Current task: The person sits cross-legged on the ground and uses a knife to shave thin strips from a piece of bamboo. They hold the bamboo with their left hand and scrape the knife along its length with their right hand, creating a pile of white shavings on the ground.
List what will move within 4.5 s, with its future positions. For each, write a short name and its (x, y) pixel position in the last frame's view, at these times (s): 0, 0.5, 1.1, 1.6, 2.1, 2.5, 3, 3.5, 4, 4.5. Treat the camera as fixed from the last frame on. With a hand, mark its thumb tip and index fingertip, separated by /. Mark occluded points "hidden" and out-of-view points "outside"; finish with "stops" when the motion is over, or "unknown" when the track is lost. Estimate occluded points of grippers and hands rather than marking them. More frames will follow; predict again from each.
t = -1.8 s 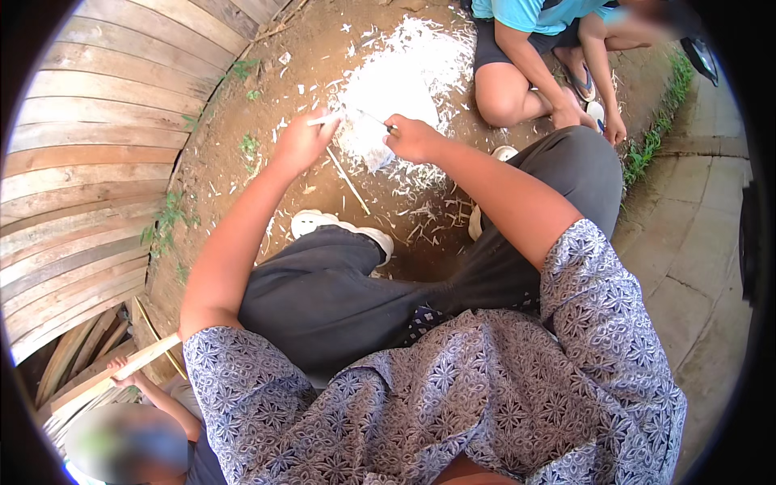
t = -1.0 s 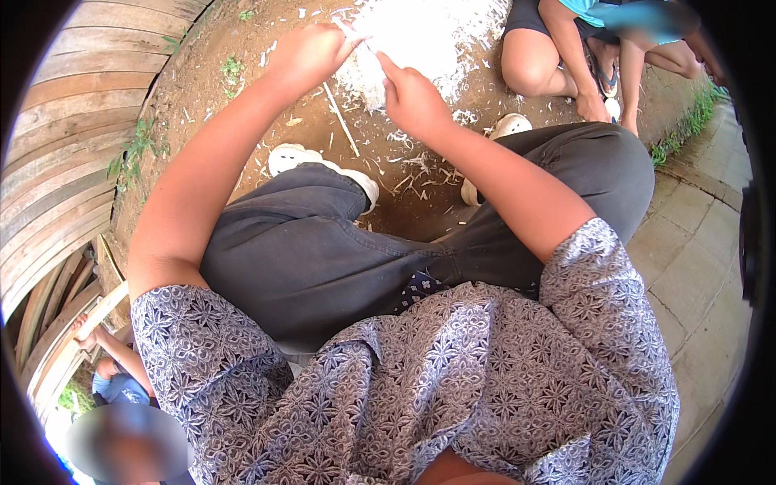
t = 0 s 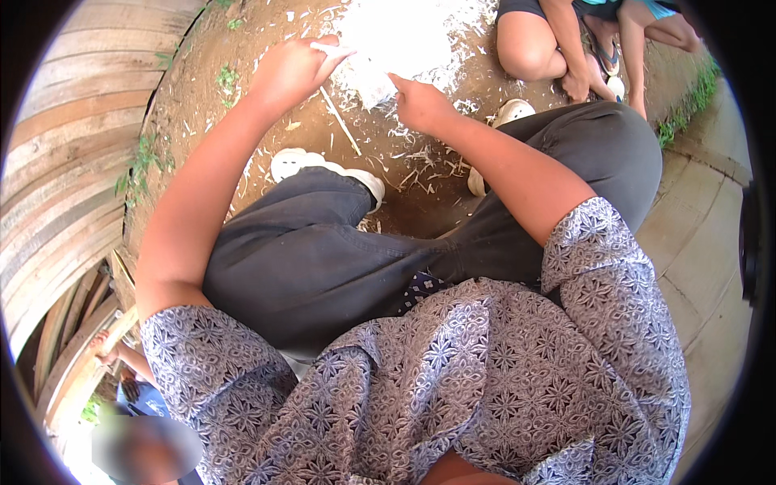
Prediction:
short pale bamboo stick: (332, 50) (330, 104) (360, 98) (355, 114) (350, 91) (359, 90) (324, 76) (328, 86) (331, 96) (353, 93)
knife with curved blade: (387, 75) (379, 78) (387, 64) (387, 91) (380, 79) (381, 73) (369, 60) (368, 70) (378, 61) (369, 66)
left hand: (346, 55)/(332, 56) (343, 99)/(317, 101) (366, 89)/(338, 90) (367, 110)/(342, 107) (364, 91)/(342, 95) (370, 91)/(347, 94) (346, 71)/(325, 87) (348, 77)/(323, 90) (350, 86)/(325, 95) (367, 87)/(342, 92)
right hand: (395, 93)/(387, 70) (402, 92)/(397, 83) (413, 79)/(408, 68) (409, 109)/(405, 95) (400, 98)/(397, 87) (397, 94)/(392, 80) (387, 79)/(386, 68) (394, 89)/(385, 76) (394, 72)/(394, 64) (399, 84)/(389, 67)

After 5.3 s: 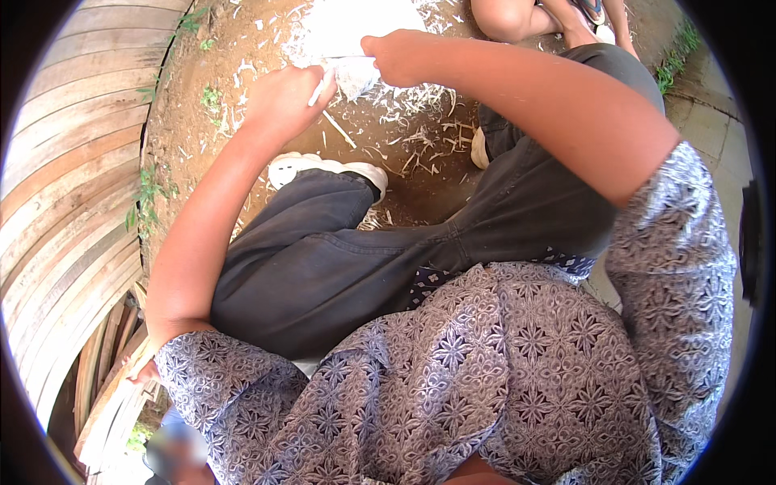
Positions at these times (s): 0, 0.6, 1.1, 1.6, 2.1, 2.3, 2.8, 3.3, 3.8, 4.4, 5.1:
short pale bamboo stick: (320, 89) (290, 87) (308, 79) (294, 80) (317, 75) (310, 94) (310, 94) (317, 82) (332, 85) (337, 93) (304, 80)
knife with curved blade: (355, 57) (353, 45) (335, 54) (344, 58) (343, 49) (354, 56) (340, 61) (340, 54) (354, 47) (357, 55) (357, 58)
left hand: (335, 74)/(312, 89) (311, 67)/(291, 90) (325, 64)/(301, 86) (315, 61)/(294, 87) (333, 58)/(308, 78) (325, 75)/(304, 92) (325, 77)/(304, 94) (328, 71)/(306, 88) (338, 75)/(314, 89) (342, 87)/(314, 92) (321, 65)/(302, 89)
right hand: (380, 64)/(373, 54) (370, 51)/(368, 43) (368, 63)/(354, 51) (364, 67)/(364, 59) (364, 56)/(360, 46) (367, 63)/(364, 55) (368, 73)/(360, 63) (365, 63)/(360, 55) (380, 63)/(371, 53) (395, 64)/(379, 53) (384, 72)/(377, 58)

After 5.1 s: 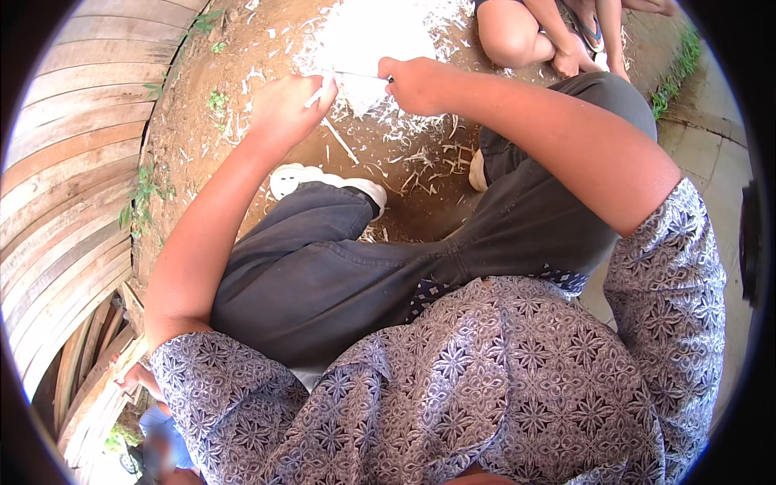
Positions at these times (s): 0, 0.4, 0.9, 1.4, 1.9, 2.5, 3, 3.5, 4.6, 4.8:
short pale bamboo stick: (318, 93) (319, 86) (325, 94) (306, 92) (328, 93) (341, 117) (335, 105) (336, 99) (294, 52) (293, 52)
left hand: (336, 80)/(314, 102) (338, 75)/(320, 98) (340, 81)/(320, 100) (327, 78)/(309, 99) (342, 80)/(319, 99) (348, 106)/(322, 112) (346, 97)/(323, 105) (346, 100)/(329, 99) (308, 60)/(296, 64) (310, 58)/(298, 64)
right hand: (394, 92)/(388, 78) (394, 79)/(389, 70) (393, 86)/(387, 75) (389, 78)/(388, 72) (387, 76)/(379, 68) (400, 83)/(392, 73) (392, 77)/(383, 69) (394, 82)/(393, 75) (356, 80)/(354, 65) (363, 88)/(362, 74)

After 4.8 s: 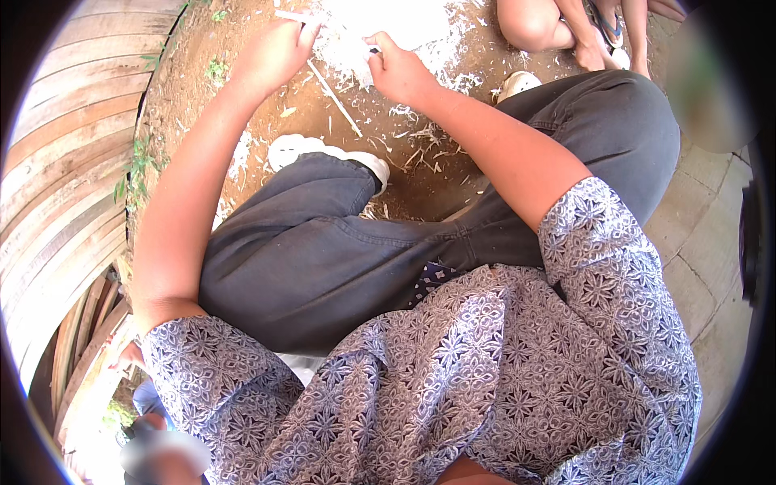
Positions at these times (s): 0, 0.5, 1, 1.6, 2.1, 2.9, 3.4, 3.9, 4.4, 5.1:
short pale bamboo stick: (299, 18) (313, 14) (315, 12) outside outside outside hidden hidden hidden hidden
knife with curved blade: (367, 46) (349, 22) (391, 54) (374, 36) (366, 24) (372, 36) (377, 38) (370, 32) (358, 21) (390, 36)
left hand: (317, 25)/(304, 31) (318, 21)/(306, 25) (324, 15)/(307, 31) (326, 13)/(310, 21) (331, 10)/(313, 18) (327, 13)/(311, 21) (327, 10)/(312, 16) (331, 11)/(317, 18) (326, 13)/(305, 24) (333, 20)/(316, 21)
right hand: (372, 58)/(372, 44) (360, 40)/(363, 29) (392, 62)/(398, 51) (383, 52)/(385, 39) (375, 50)/(380, 36) (374, 55)/(376, 37) (376, 54)/(379, 37) (375, 52)/(381, 35) (372, 48)/(377, 29) (399, 52)/(402, 37)

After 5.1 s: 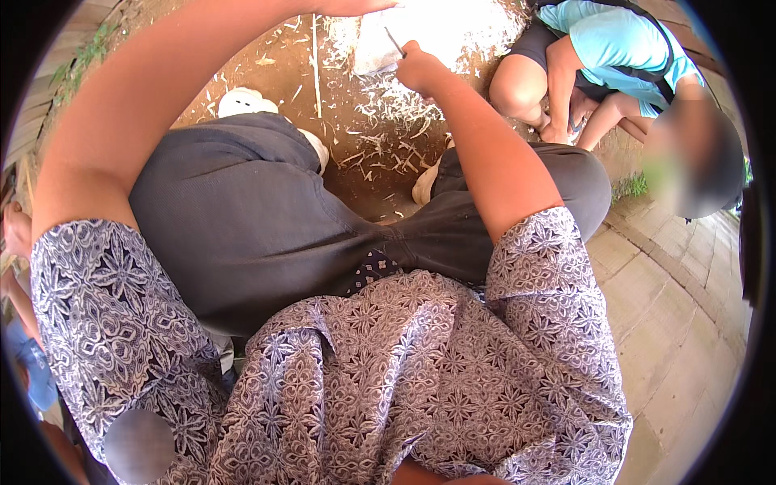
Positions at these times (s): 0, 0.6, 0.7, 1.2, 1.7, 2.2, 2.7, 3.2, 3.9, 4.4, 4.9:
short pale bamboo stick: hidden (360, 2) (357, 7) (353, 16) (354, 7) (350, 4) (362, 4) outside outside (358, 0) outside
knife with curved blade: (396, 45) (406, 55) (400, 52) (381, 62) (383, 65) (373, 51) (384, 61) (392, 14) (389, 55) (394, 13) outside
left hand: (382, 5)/outside (354, 10)/(356, 5) (355, 14)/(356, 8) (342, 11)/(329, 3) outside (346, 1)/outside (358, 3)/(340, 0) (354, 0)/outside (359, 1)/outside (359, 2)/outside outside
right hand: (397, 61)/(405, 51) (421, 71)/(411, 56) (420, 72)/(411, 55) (387, 80)/(385, 62) (378, 88)/(378, 73) (374, 74)/(379, 56) (380, 79)/(383, 68) (391, 54)/(394, 40) (389, 72)/(393, 59) (397, 54)/(399, 38) (411, 52)/(416, 27)

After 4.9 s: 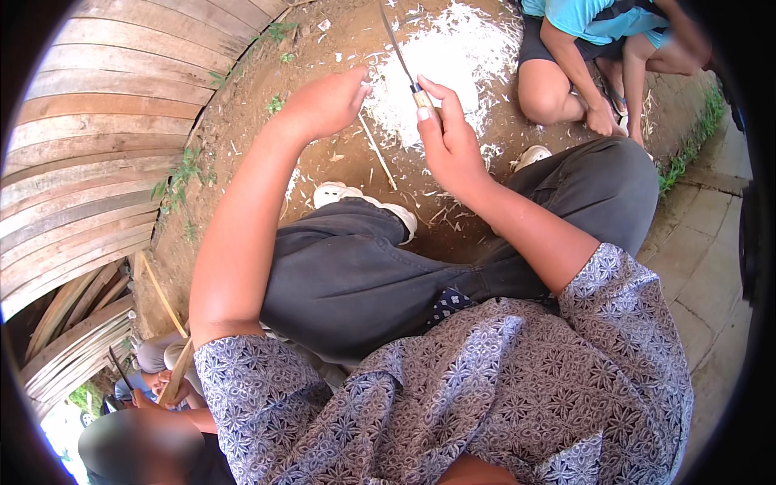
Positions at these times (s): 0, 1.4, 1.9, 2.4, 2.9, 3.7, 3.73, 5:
short pale bamboo stick: (367, 84) (380, 74) (380, 77) (361, 80) (375, 76) stops
knife with curved blade: (405, 68) (414, 107) (419, 113) (412, 88) (413, 84) (424, 79) (423, 111) (425, 123)
left hand: (366, 88)/(357, 85) (380, 79)/(374, 75) (379, 81)/(373, 77) (363, 81)/(358, 77) (373, 81)/(371, 75) stops
right hand: (421, 117)/(417, 93) (425, 132)/(425, 117) (428, 132)/(428, 114) (420, 118)/(421, 95) (424, 124)/(423, 104) (429, 117)/(424, 99) (429, 123)/(424, 104) (435, 137)/(432, 124)

